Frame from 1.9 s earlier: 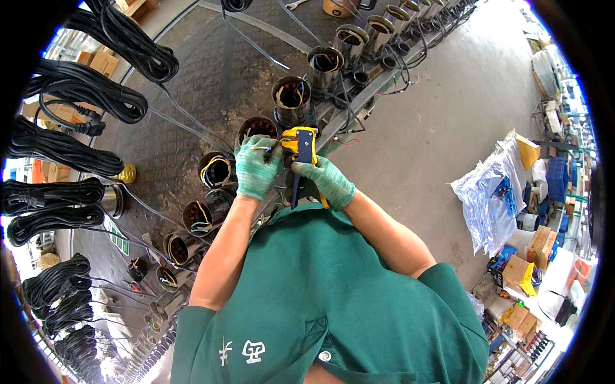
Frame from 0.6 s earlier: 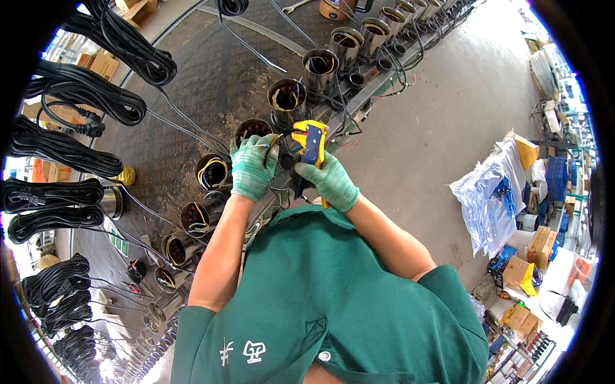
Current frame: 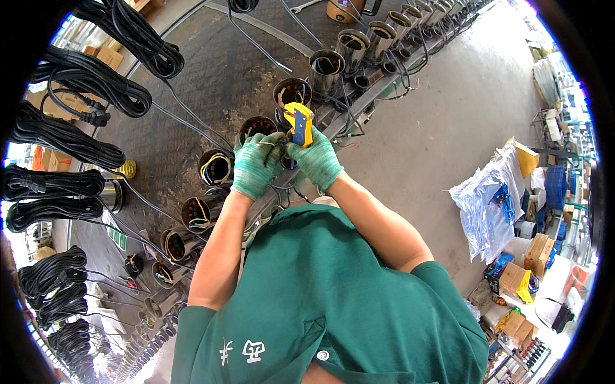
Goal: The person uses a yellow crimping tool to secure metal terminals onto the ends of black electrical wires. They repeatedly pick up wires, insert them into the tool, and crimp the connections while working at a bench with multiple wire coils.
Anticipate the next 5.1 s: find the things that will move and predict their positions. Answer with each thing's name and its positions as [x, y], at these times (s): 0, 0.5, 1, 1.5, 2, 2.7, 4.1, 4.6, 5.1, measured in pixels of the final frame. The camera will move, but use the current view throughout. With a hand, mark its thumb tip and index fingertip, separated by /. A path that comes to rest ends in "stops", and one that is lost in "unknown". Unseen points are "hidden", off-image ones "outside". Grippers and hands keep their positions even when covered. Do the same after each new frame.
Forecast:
yellow and blue wire stripping/crimping tool: [301, 126] [309, 135] [303, 146] [303, 144] [313, 142] [314, 143] [343, 138] [328, 134] [310, 121]
bunch of motor lead wires: [276, 146] [263, 139] [274, 140] [274, 141] [275, 138] [285, 136] [285, 133] [291, 131] [286, 141]
left hand: [275, 149]/[281, 135] [273, 140]/[270, 136] [279, 142]/[276, 140] [278, 145]/[278, 141] [278, 144]/[278, 140] [276, 146]/[282, 133] [278, 139]/[286, 128] [285, 139]/[287, 131] [287, 146]/[288, 137]
right hand: [288, 146]/[287, 126] [296, 155]/[293, 147] [295, 159]/[289, 155] [294, 158]/[290, 153] [307, 149]/[300, 144] [307, 164]/[301, 149] [338, 148]/[330, 143] [318, 156]/[318, 132] [296, 138]/[297, 109]

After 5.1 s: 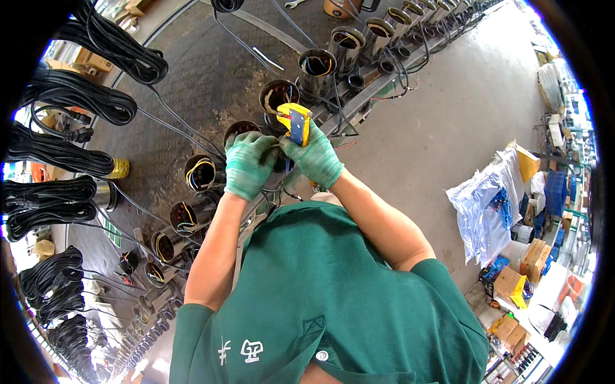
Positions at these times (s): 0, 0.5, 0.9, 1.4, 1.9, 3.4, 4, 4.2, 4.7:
yellow and blue wire stripping/crimping tool: [298, 126] [305, 141] [299, 146] [302, 143] [300, 149] [273, 137] [253, 149] [320, 96] [369, 163]
bunch of motor lead wires: [273, 146] [271, 143] [270, 145] [268, 147] [269, 146] [268, 156] [261, 150] [258, 148] [254, 138]
left hand: [274, 151]/[275, 141] [270, 149]/[266, 145] [271, 150]/[267, 145] [272, 150]/[270, 145] [270, 150]/[268, 145] [272, 158]/[276, 148] [271, 156]/[273, 143] [263, 148]/[264, 143] [264, 142]/[259, 126]
right hand: [282, 143]/[285, 113] [300, 157]/[293, 143] [298, 159]/[289, 151] [305, 154]/[295, 149] [302, 160]/[288, 152] [275, 154]/[273, 126] [277, 145]/[260, 131] [329, 113]/[321, 93] [359, 169]/[359, 163]

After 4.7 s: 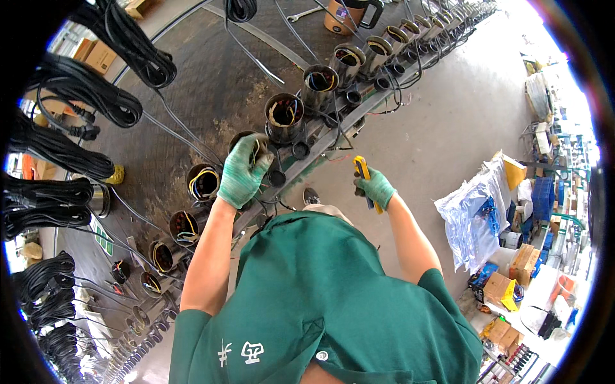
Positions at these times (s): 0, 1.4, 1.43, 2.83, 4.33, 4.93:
yellow and blue wire stripping/crimping tool: [364, 176] [353, 146] [351, 141] [294, 101] stops
red-handled scissors: [117, 288] [117, 288] [117, 288] [117, 288] [107, 302] [269, 216]
left hand: [269, 153]/[264, 137] [291, 124]/[291, 123] [291, 124]/[292, 123] [284, 121]/[274, 110] [104, 299]/[109, 297] [279, 223]/[271, 217]
right hand: [355, 181]/[354, 175] [347, 163]/[340, 148] [345, 160]/[338, 142] [322, 70]/[306, 56] [352, 236]/[350, 229] [293, 226]/[280, 195]

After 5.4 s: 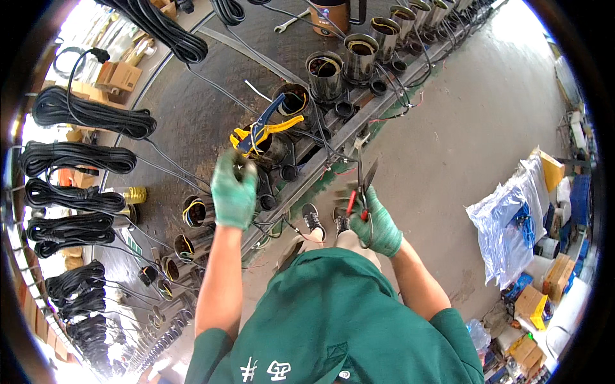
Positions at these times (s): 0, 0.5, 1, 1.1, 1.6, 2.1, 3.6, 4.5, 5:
red-handled scissors: [361, 192] [370, 197] [317, 195] [311, 194] [304, 198] [300, 195] [313, 192] [295, 191] [310, 187]
bunch of motor lead wires: [253, 144] [268, 144] [280, 162] [284, 164] [288, 169] [287, 173] [287, 169] [285, 171] [284, 173]
left hand: [251, 165]/[242, 152] [265, 142]/[262, 127] [279, 166]/[284, 160] [278, 168]/[285, 161] [277, 176]/[288, 167] [276, 177]/[286, 172] stops
right hand: [350, 219]/[347, 190] [353, 221]/[357, 188] [306, 208]/[305, 200] [302, 205]/[301, 204] [294, 206]/[296, 209] [285, 201]/[293, 201] [297, 199]/[297, 194] [280, 199]/[282, 201] [297, 190]/[293, 200]

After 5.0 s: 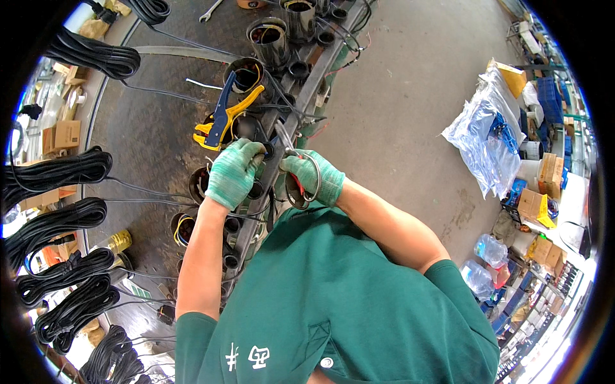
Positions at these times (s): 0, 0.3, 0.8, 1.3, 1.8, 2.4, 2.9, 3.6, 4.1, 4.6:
yellow and blue wire stripping/crimping tool: [220, 122] [220, 122] [220, 122] [220, 122] [220, 122] [220, 122] [220, 122] [220, 122] [211, 122] [280, 94]
red-handled scissors: [292, 157] [304, 163] [307, 161] [285, 165] [278, 158] [296, 152] [317, 42] [291, 2] outside outside
bunch of motor lead wires: [262, 152] [231, 134] [243, 122] [253, 139] [257, 142] [253, 146] [248, 136] [236, 140] [244, 136] [240, 126]
left hand: [258, 158]/[262, 150] [236, 132]/[225, 125] [236, 131]/[235, 121] [251, 144]/[251, 136] [247, 151]/[254, 138] [249, 150]/[250, 141] [248, 141]/[245, 135] [238, 145]/[236, 139] [249, 142]/[244, 135] [246, 132]/[242, 128]
right hand: [281, 165]/[281, 176] [295, 174]/[288, 171] [298, 173]/[292, 170] [275, 177]/[275, 175] [265, 167]/[269, 171] [291, 164]/[292, 174] [322, 61]/[323, 42] [308, 1]/outside [233, 97]/[203, 96] [307, 117]/[285, 118]

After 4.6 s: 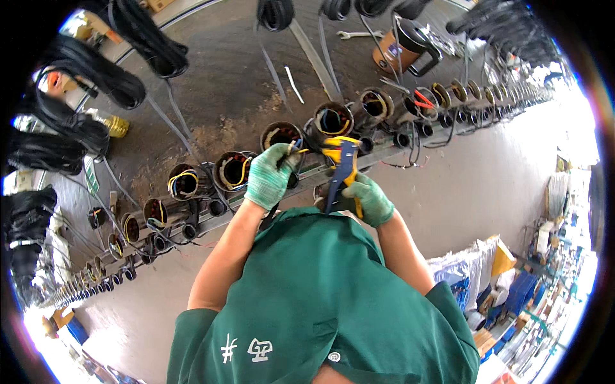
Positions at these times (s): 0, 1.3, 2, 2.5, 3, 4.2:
yellow and blue wire stripping/crimping tool: [346, 159] [338, 168] [327, 164] [343, 163] [329, 162] [404, 145]
right hand: [347, 191]/[330, 174] [336, 184]/[319, 185] [325, 184]/[312, 187] [336, 177]/[318, 176] [327, 189]/[314, 189] [390, 165]/[390, 156]

